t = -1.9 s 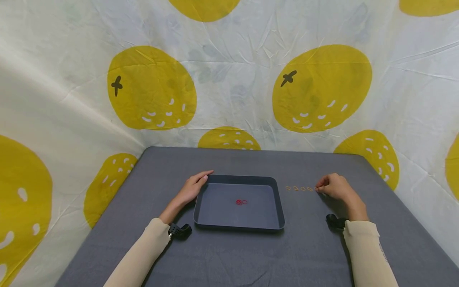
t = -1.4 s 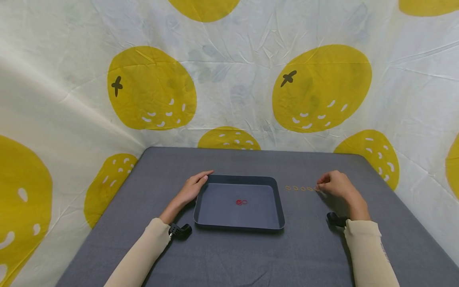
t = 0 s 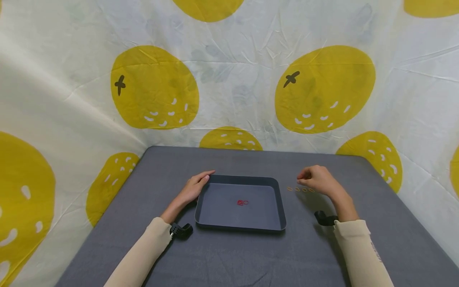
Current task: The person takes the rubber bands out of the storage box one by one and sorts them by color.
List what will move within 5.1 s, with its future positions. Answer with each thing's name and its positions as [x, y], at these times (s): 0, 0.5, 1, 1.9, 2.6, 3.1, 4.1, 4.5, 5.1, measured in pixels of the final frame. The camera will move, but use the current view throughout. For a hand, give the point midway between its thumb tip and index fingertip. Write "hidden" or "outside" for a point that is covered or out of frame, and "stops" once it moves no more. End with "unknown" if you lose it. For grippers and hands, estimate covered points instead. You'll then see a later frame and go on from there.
red rubber band: [246, 203] [246, 203] [246, 203] [246, 203] [246, 203] [245, 202] [246, 198] [247, 194] [252, 188]
right hand: [303, 182] [291, 180] [274, 178] [251, 189] [250, 203] [252, 201] [251, 198] [253, 194] [258, 188]

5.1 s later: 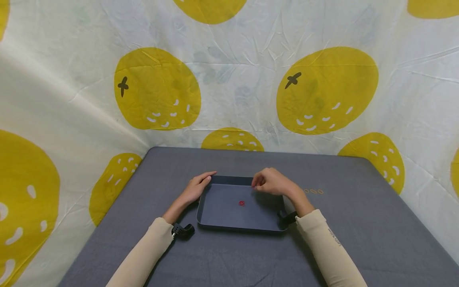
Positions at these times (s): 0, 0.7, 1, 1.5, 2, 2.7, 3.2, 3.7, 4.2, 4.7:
red rubber band: [253, 189] [274, 184] [287, 185] [294, 194] [293, 198] stops
right hand: [259, 189] [279, 184] [292, 186] [302, 195] [299, 199] [301, 200] [301, 200] [302, 200] [300, 192] [294, 187]

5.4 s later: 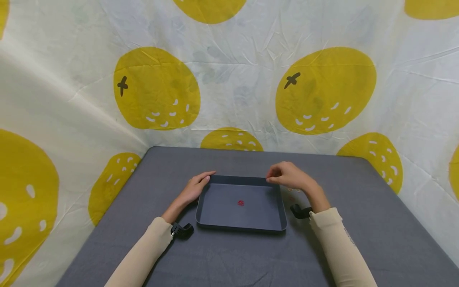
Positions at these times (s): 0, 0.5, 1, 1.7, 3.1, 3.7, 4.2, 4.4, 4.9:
right hand: [272, 182] [257, 185] [246, 194] [244, 204] [243, 203] [244, 202] [244, 201] [245, 200] [247, 195]

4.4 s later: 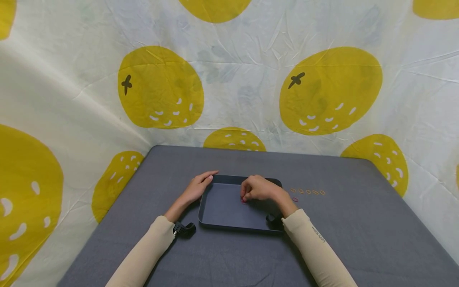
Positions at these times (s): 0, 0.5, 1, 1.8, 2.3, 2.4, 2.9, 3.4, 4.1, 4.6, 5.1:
red rubber band: [243, 199] [245, 195] [251, 190] [267, 187] [281, 188] [285, 188] [297, 192] [303, 197] stops
right hand: [248, 200] [250, 195] [254, 190] [271, 187] [286, 187] [289, 187] [303, 192] [308, 198] [307, 201] stops

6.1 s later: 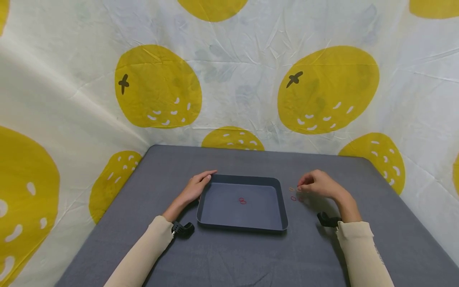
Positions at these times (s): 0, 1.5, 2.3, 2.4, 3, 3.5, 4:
right hand: [303, 190] [279, 185] [250, 191] [249, 191] [247, 197] stops

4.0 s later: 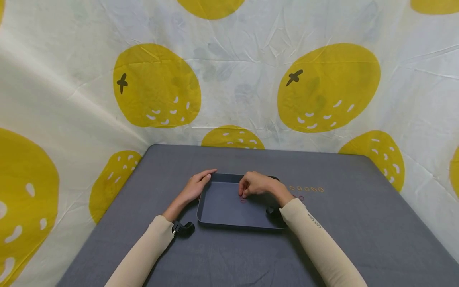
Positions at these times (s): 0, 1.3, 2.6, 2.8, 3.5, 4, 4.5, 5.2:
red rubber band: [242, 196] [260, 186] [302, 191] [308, 192] [310, 198] stops
right hand: [247, 197] [266, 185] [309, 192] [313, 194] [316, 201] [316, 201] [316, 200] [311, 195]

